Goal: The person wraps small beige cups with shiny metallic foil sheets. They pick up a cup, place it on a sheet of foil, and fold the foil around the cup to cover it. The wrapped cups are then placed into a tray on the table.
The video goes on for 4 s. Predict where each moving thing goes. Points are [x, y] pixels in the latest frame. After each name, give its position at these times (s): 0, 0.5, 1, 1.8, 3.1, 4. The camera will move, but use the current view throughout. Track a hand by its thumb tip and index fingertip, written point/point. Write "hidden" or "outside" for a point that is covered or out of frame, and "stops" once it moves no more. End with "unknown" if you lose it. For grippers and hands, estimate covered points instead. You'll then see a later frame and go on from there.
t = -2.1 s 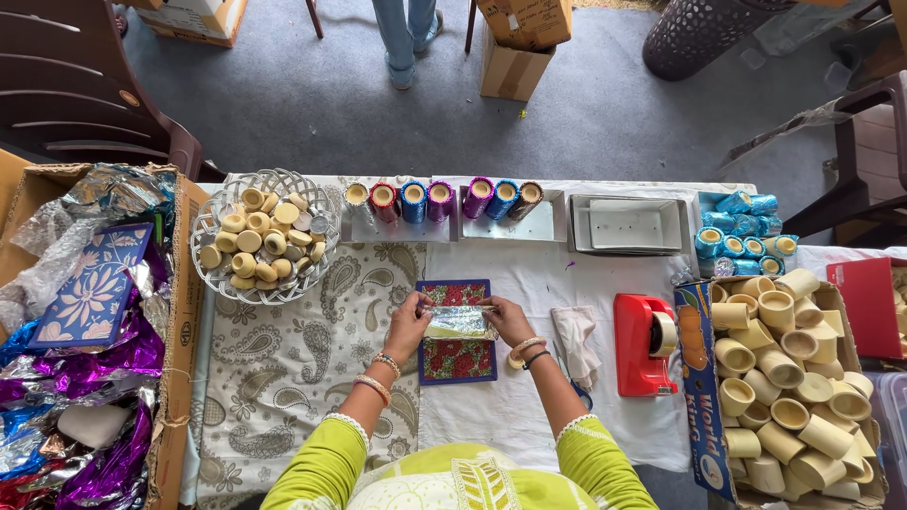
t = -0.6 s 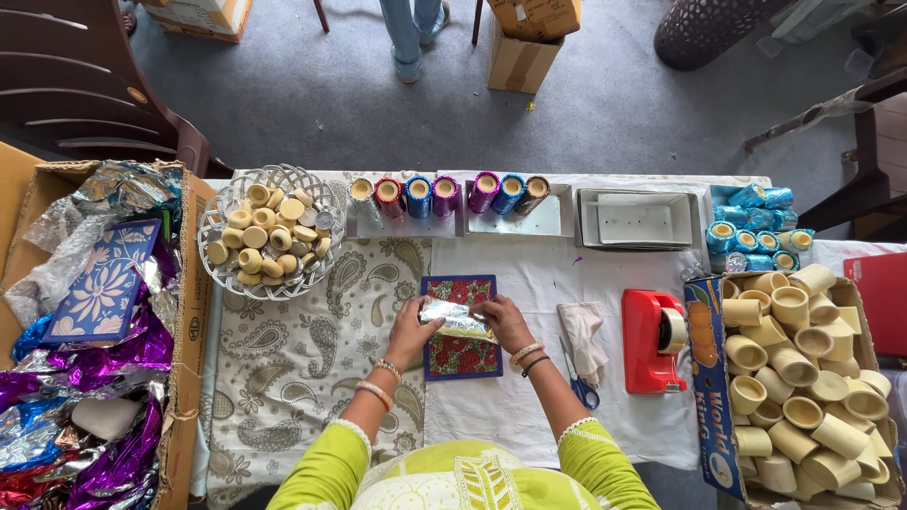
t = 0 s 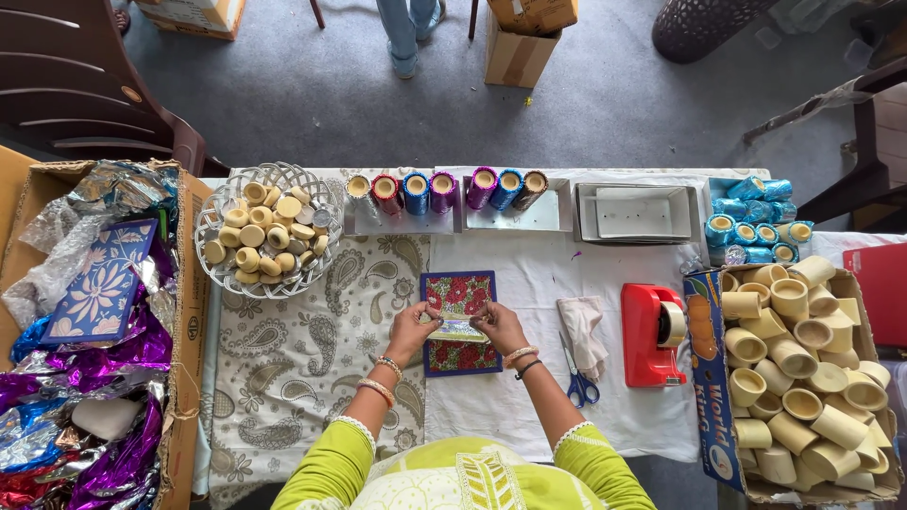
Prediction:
left hand: [441, 322]/[436, 318] [438, 329]/[432, 324] [433, 328]/[425, 326] [431, 330]/[429, 321] [435, 345]/[453, 322] [443, 345]/[451, 322]
right hand: [471, 323]/[479, 318] [472, 329]/[480, 323] [472, 328]/[479, 322] [472, 329]/[464, 324] [491, 343]/[497, 318] [675, 358]/[674, 351]

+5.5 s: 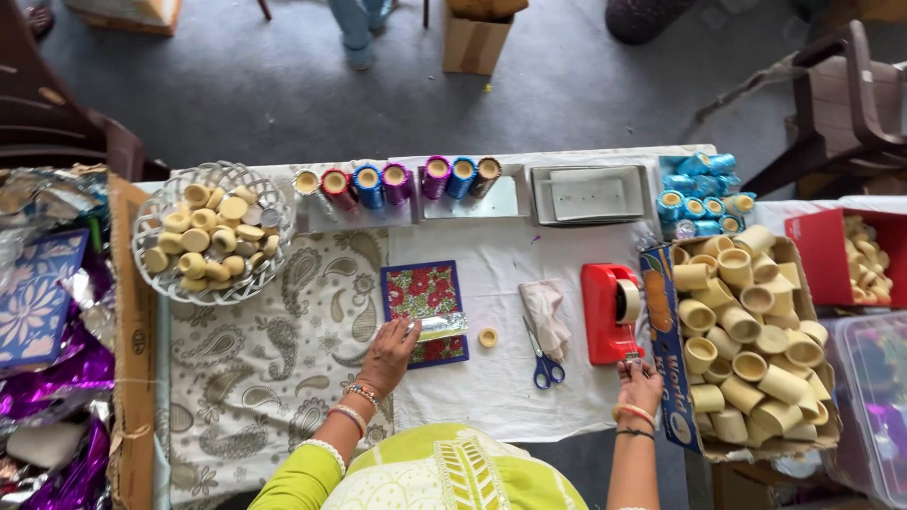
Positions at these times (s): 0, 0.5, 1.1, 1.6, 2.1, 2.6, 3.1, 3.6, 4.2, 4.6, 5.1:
silver foil sheet wrapped around a beige cup: [439, 327] [436, 327] [437, 329] [428, 331] [428, 331] [433, 331] [441, 331] [427, 311] [433, 306] stops
left hand: [400, 341]/[417, 319] [403, 341]/[416, 320] [403, 342]/[415, 321] [402, 343]/[415, 322] [402, 344]/[413, 325] [402, 343]/[418, 318] [416, 346]/[418, 325] [432, 327]/[424, 295] [433, 311]/[431, 297] [433, 306]/[430, 290] [433, 305]/[428, 286]
right hand: [637, 359]/[641, 359] [632, 361]/[632, 360] [548, 364]/[547, 363] [425, 314]/[429, 314] [422, 317]/[429, 314] [428, 312]/[430, 300] [484, 320]/[477, 331] [433, 325]/[444, 291] [443, 315]/[445, 299] [440, 311]/[454, 290] [442, 311]/[448, 293]

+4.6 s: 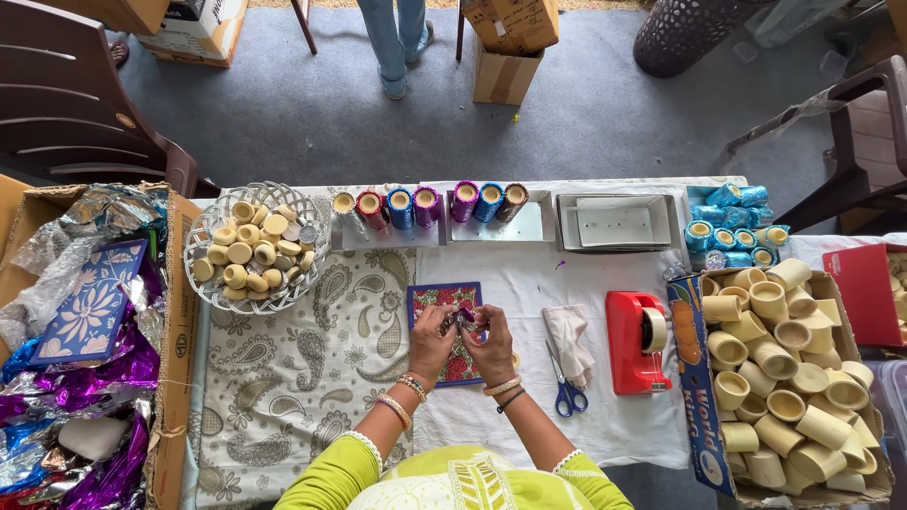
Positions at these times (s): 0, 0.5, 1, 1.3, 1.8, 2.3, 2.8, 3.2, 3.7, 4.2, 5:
right hand: [462, 329]/[477, 308] [464, 329]/[471, 311] [463, 321]/[463, 298] [465, 321]/[460, 304] [468, 317]/[463, 306] [471, 321]/[468, 316] [467, 325]/[466, 311] [471, 326]/[471, 319] [477, 344]/[467, 323] [511, 343]/[515, 326] [659, 373]/[663, 371]

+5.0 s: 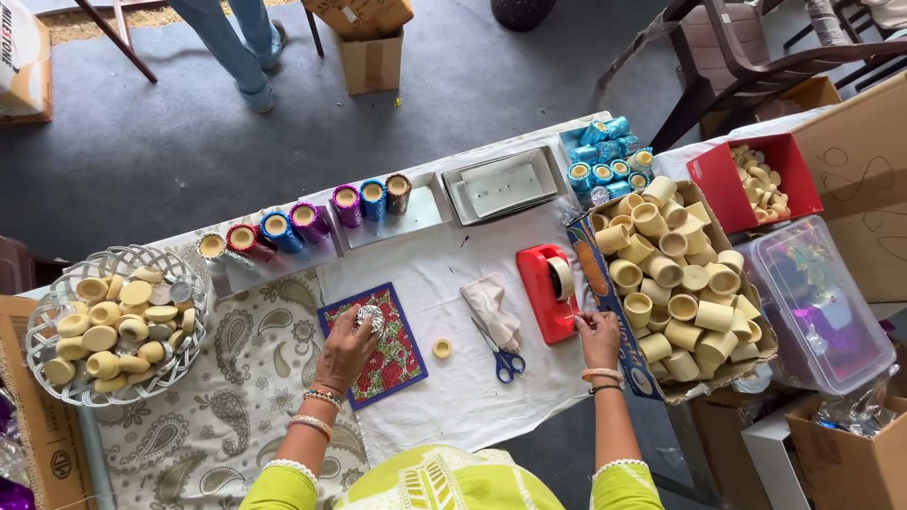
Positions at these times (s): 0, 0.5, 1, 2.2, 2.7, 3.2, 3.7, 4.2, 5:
left hand: [375, 336]/[369, 316] [372, 334]/[368, 316] [371, 334]/[368, 315] [367, 338]/[365, 326] [370, 338]/[360, 317] [364, 318]/[346, 303] [360, 335]/[361, 319] [366, 342]/[368, 320] [372, 324]/[364, 315]
right hand: [578, 316]/[581, 312] [584, 324]/[591, 320] [591, 331]/[593, 331] [373, 315]/[375, 311] [369, 319]/[378, 294] [422, 297]/[412, 302] [379, 338]/[382, 295] [386, 336]/[380, 306] [384, 336]/[371, 314]

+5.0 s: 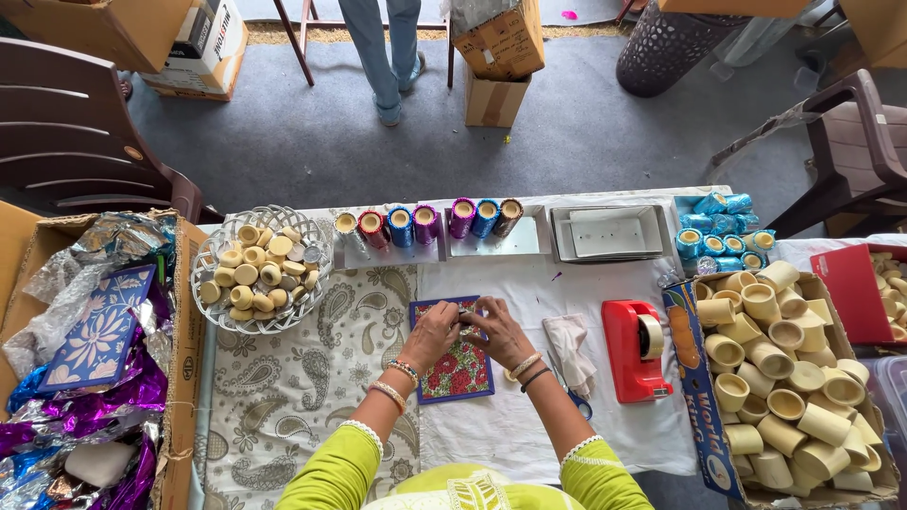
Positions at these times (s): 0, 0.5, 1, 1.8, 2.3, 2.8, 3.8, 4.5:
left hand: [458, 325]/[453, 315] [457, 319]/[453, 310] [464, 339]/[461, 300] [463, 337]/[462, 298] [462, 332]/[463, 304] [457, 326]/[462, 306] [455, 324]/[456, 320] [457, 315]/[458, 312]
right hand: [466, 339]/[460, 316] [462, 330]/[465, 320] [468, 330]/[465, 316] [474, 327]/[476, 309] [474, 333]/[479, 325] [472, 337]/[469, 330] stops

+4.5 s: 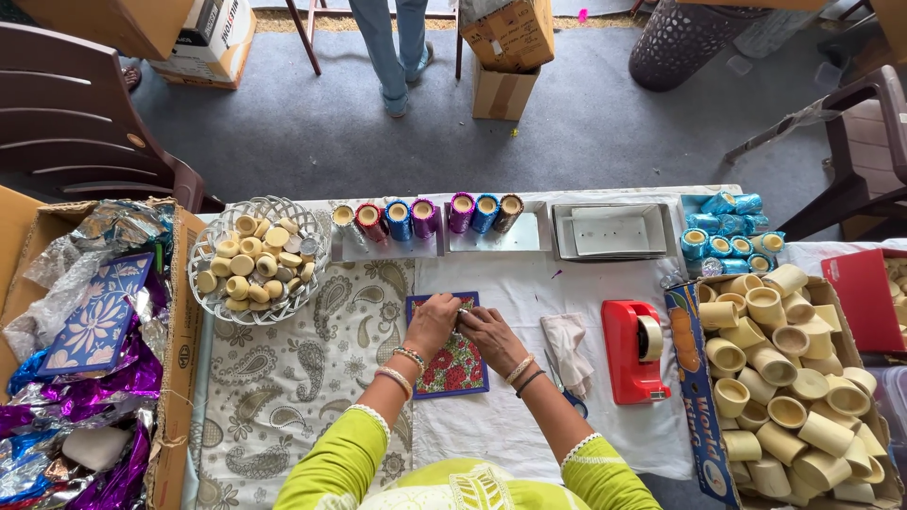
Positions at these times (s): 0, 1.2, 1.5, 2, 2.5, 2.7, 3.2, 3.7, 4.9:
left hand: [454, 312]/[455, 309] [442, 328]/[444, 320] [434, 332]/[447, 323] [447, 319]/[446, 315] [430, 328]/[451, 322] [432, 327]/[451, 324] [435, 328]/[452, 326] [437, 328]/[454, 326] [453, 314]/[454, 309]
right hand: [475, 336]/[459, 327] [474, 333]/[458, 327] [472, 334]/[457, 327] [470, 333]/[456, 327] [470, 333]/[456, 326] [472, 336]/[455, 326] [457, 316]/[460, 312] [474, 310]/[474, 304] [468, 327]/[460, 326]

